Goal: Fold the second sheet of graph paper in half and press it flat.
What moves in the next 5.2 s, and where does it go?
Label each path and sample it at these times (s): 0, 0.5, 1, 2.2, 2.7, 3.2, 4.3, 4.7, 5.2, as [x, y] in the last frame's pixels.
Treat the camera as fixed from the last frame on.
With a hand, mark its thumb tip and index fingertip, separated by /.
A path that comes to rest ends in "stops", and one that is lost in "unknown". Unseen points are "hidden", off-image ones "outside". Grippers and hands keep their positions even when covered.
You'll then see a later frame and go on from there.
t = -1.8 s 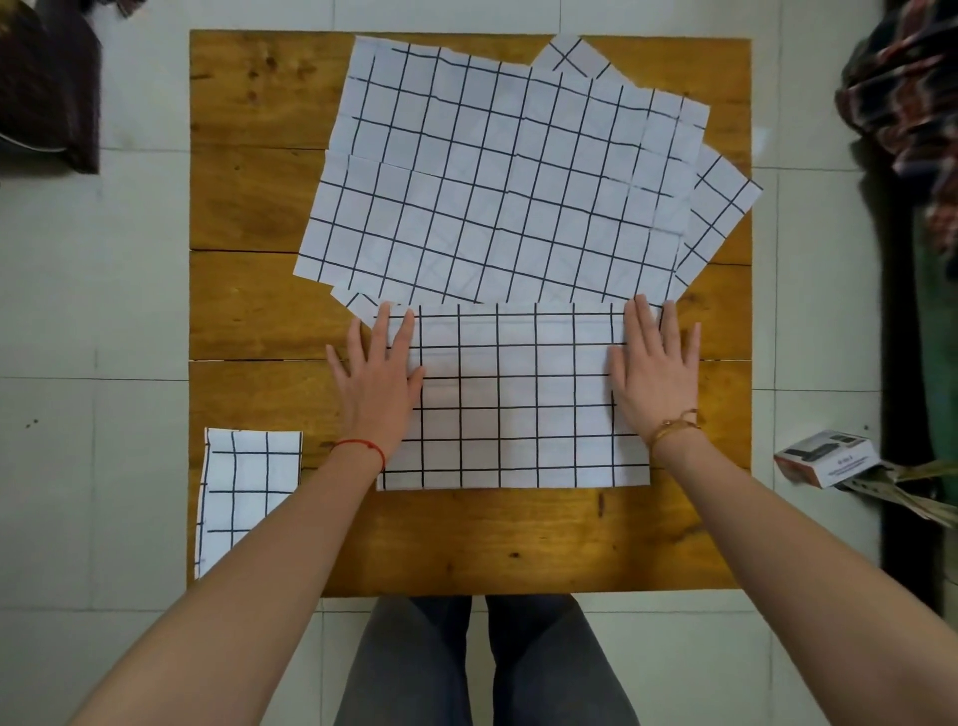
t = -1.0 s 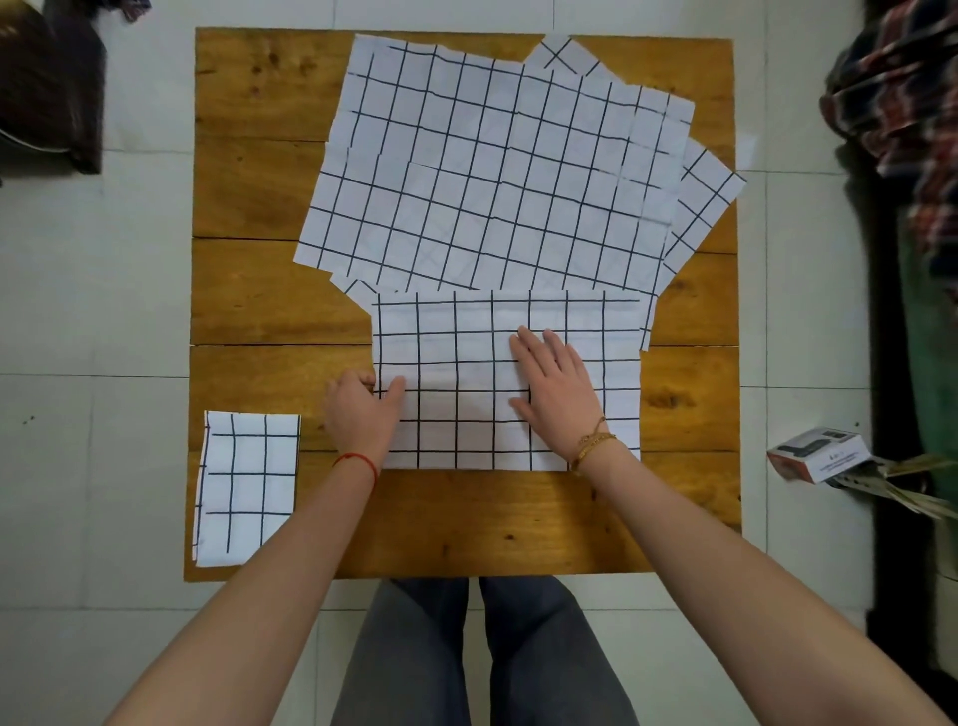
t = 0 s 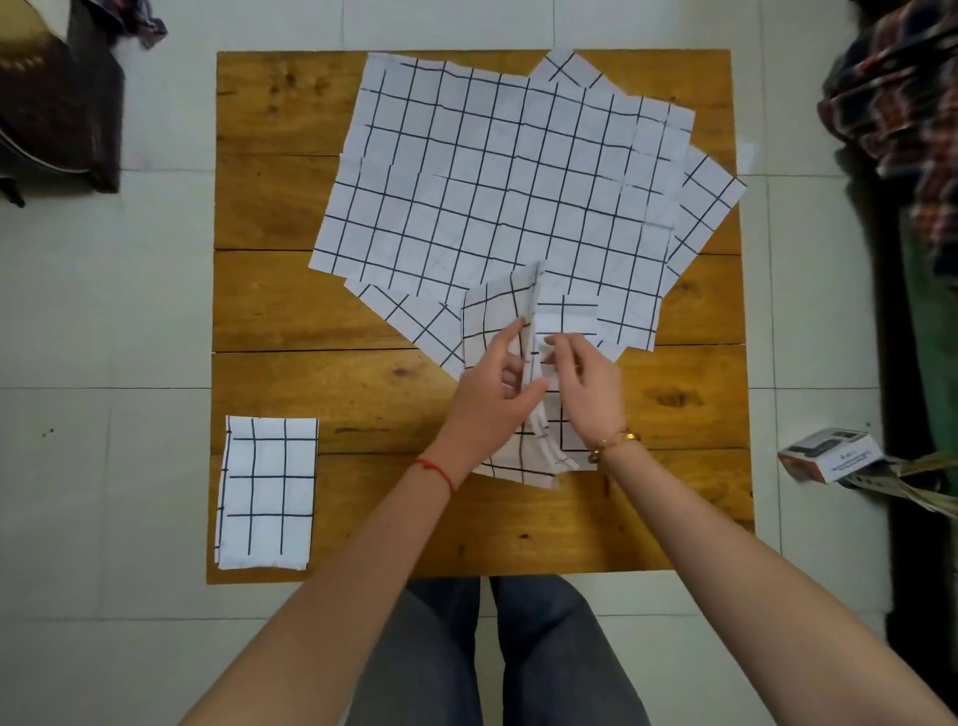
left hand: [545, 377]/[524, 317] [488, 380]/[484, 328] [495, 387]/[497, 313] [497, 367]/[492, 296] [489, 370]/[487, 312] [459, 485]/[462, 430] [486, 362]/[471, 353] [470, 359]/[462, 348] [464, 353]/[456, 335]
right hand: [559, 340]/[545, 344] [593, 359]/[611, 381] [581, 364]/[598, 381] [579, 344]/[590, 305] [535, 345]/[533, 307] [535, 344]/[532, 303] [591, 366]/[601, 366] stops

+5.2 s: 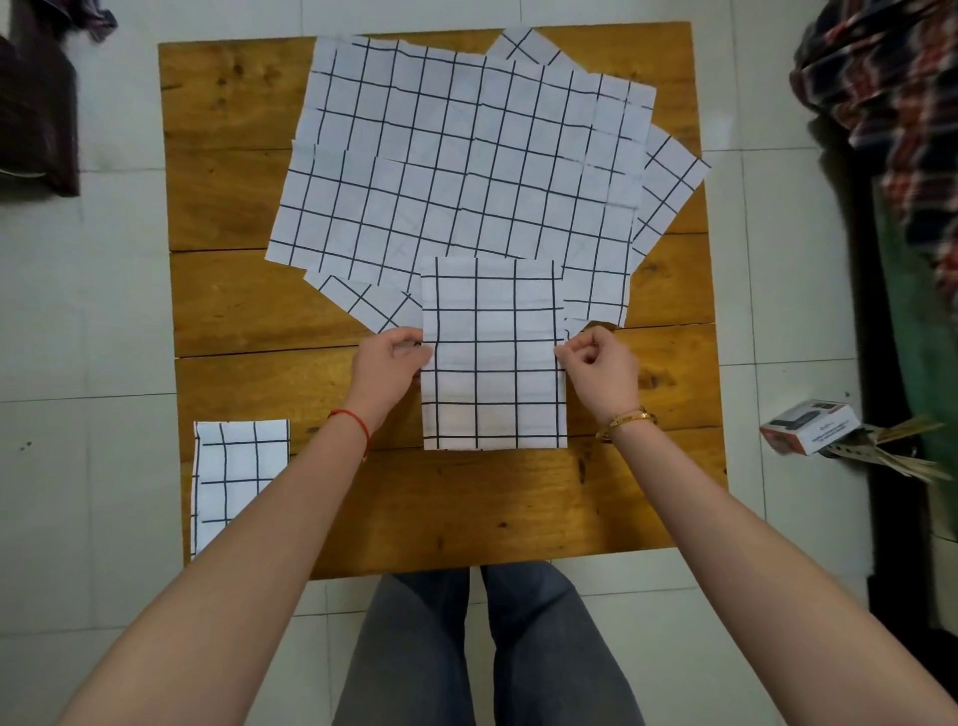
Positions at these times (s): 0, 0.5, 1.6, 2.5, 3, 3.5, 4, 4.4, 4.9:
white grid-patterned sheet: [494, 353] [495, 357] [479, 368] [470, 343] [453, 336] [467, 368] [475, 385] stops
left hand: [431, 345]/[423, 328] [433, 348]/[429, 334] [417, 374]/[409, 343] [408, 352]/[407, 327] [384, 336]/[380, 320] [391, 352]/[401, 345] [398, 365]/[422, 348] [414, 403]/[412, 359] [400, 403]/[410, 365]
right hand: [560, 346]/[567, 350] [546, 336]/[575, 309] [537, 355]/[549, 374] [507, 339]/[540, 334] [502, 338]/[515, 332] [527, 347]/[519, 350] [549, 340]/[528, 326] [489, 367]/[478, 335] [446, 403]/[445, 361]

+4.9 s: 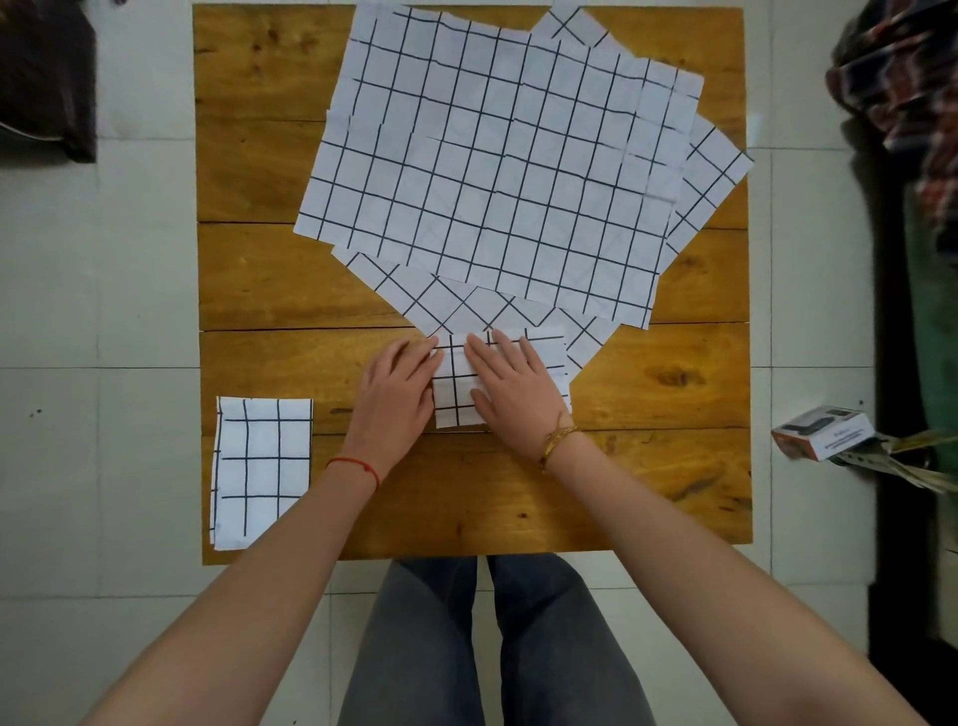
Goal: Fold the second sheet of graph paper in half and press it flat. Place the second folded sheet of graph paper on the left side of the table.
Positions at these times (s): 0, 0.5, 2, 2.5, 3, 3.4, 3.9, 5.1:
white grid-patterned sheet: [500, 377] [499, 377] [395, 412] [353, 471] [346, 476] [365, 485] stops
white grid-patterned sheet: [501, 157] [501, 157] [501, 157] [501, 157] [501, 157] [501, 157] [503, 162] [587, 189]
left hand: [428, 388]/[439, 350] [421, 387]/[437, 350] [370, 437]/[372, 429] [310, 483]/[304, 453] [305, 484]/[295, 459] [287, 410]/[286, 386] [355, 265]/[360, 216] [467, 315]/[488, 283]
right hand: [474, 391]/[473, 348] [552, 360]/[551, 340] [441, 408]/[441, 399] [401, 483]/[400, 480] [399, 485]/[403, 483] [442, 387]/[446, 383] [497, 282]/[502, 254] [644, 278]/[644, 272]

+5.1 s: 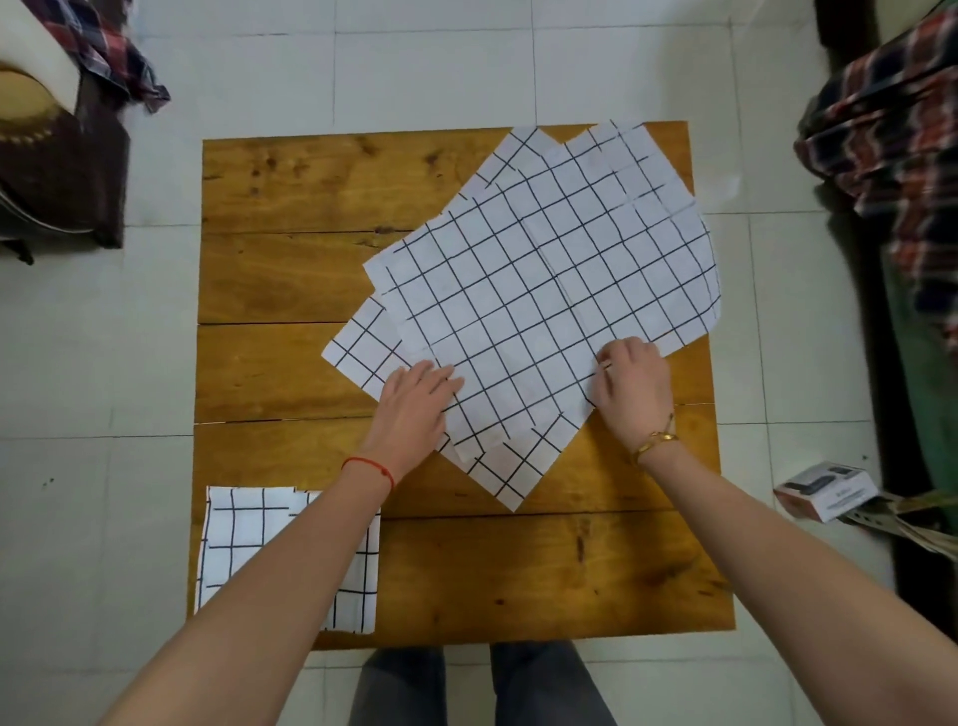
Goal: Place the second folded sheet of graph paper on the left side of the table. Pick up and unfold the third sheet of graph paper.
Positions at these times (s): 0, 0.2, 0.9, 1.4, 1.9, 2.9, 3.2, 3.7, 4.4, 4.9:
white grid-patterned sheet: [551, 281] [549, 289] [552, 303] [567, 300] [594, 355] [534, 303] [491, 329] [392, 439] [462, 423] [444, 349]
left hand: [438, 406]/[458, 374] [446, 424]/[467, 389] [429, 444]/[453, 407] [499, 403]/[497, 407] [550, 373]/[536, 374] unknown
right hand: [604, 368]/[604, 361] [512, 420]/[521, 411] [519, 454]/[520, 455] [563, 452]/[589, 412] [724, 376]/[698, 386] unknown

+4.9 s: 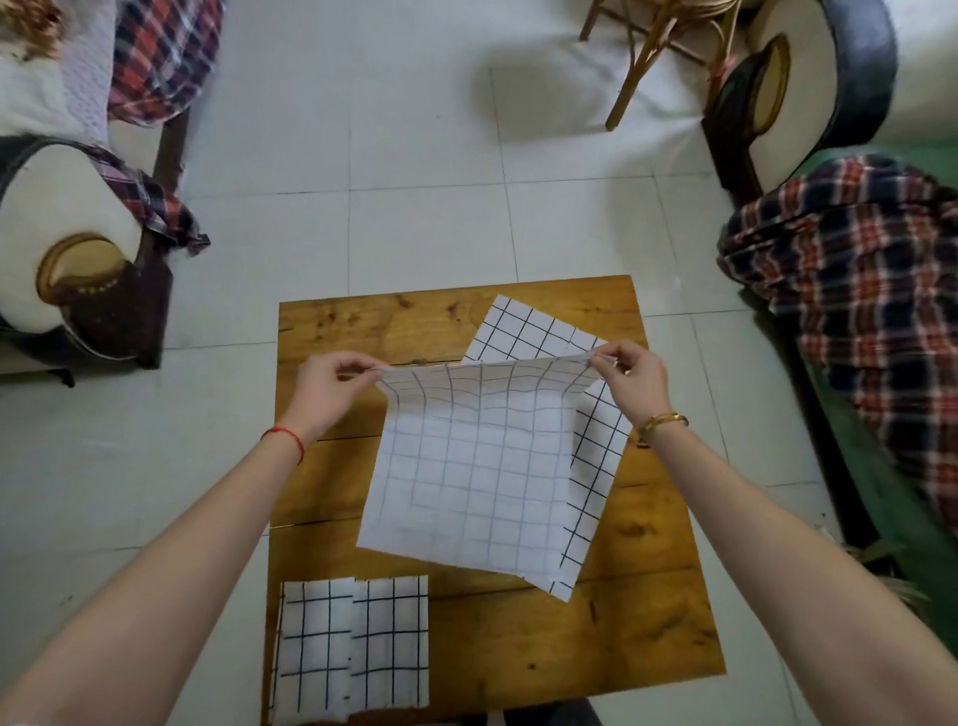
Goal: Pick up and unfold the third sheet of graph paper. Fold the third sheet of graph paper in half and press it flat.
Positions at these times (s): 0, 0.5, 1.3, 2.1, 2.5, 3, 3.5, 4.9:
white grid-patterned sheet: [479, 457] [464, 460] [458, 477] [468, 463] [465, 459] [471, 460] [473, 461] [459, 465]
left hand: [383, 370]/[389, 365] [359, 423]/[366, 419] [356, 487]/[374, 480] [401, 449]/[397, 406] [405, 447]/[397, 403] [400, 449]/[389, 403] [401, 450]/[389, 404] [396, 458]/[376, 445]
right hand: [590, 359]/[590, 359] [565, 415]/[562, 416] [533, 502]/[547, 508] [558, 404]/[559, 409] [473, 412]/[476, 390] [421, 433]/[423, 402] [550, 422]/[561, 396] [459, 488]/[467, 444]

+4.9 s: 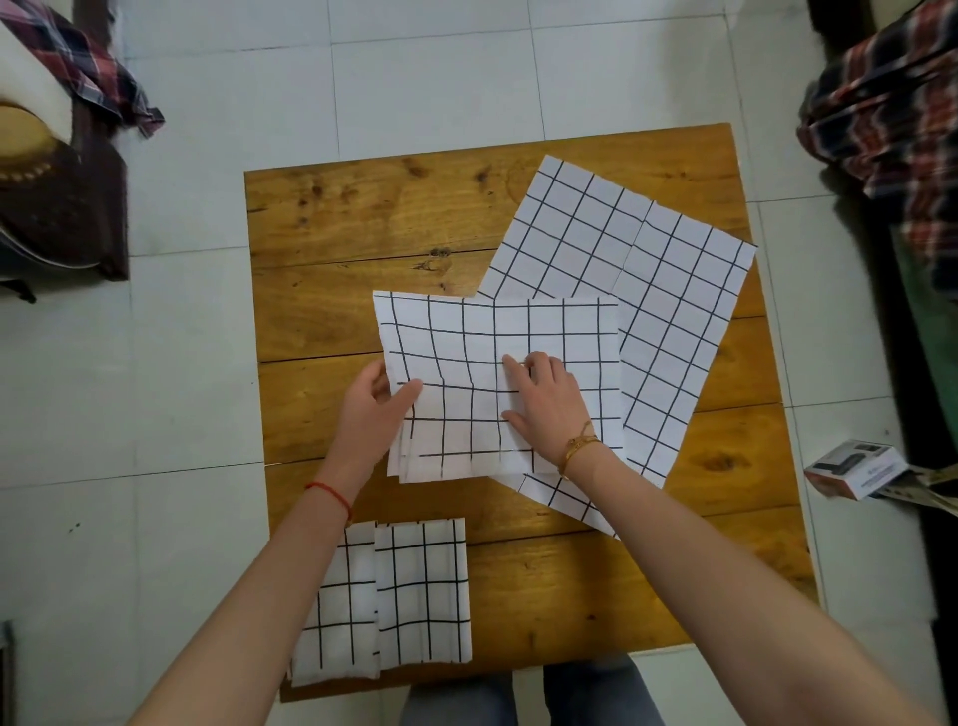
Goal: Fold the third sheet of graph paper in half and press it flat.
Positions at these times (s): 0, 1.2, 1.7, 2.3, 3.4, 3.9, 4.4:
white grid-patterned sheet: [504, 388] [542, 390] [541, 387] [543, 386] [538, 387] [541, 391] [532, 385]
left hand: [423, 379]/[395, 363] [497, 390]/[498, 347] [493, 369]/[488, 299] [495, 367]/[489, 302] [477, 450]/[485, 424] [486, 389]/[474, 378] [472, 386]/[468, 379]
right hand: [503, 415]/[512, 361] [596, 366]/[608, 368] [507, 355]/[504, 305] [593, 336]/[603, 298] [557, 341]/[562, 307] [582, 372]/[602, 384] [583, 389]/[595, 383]

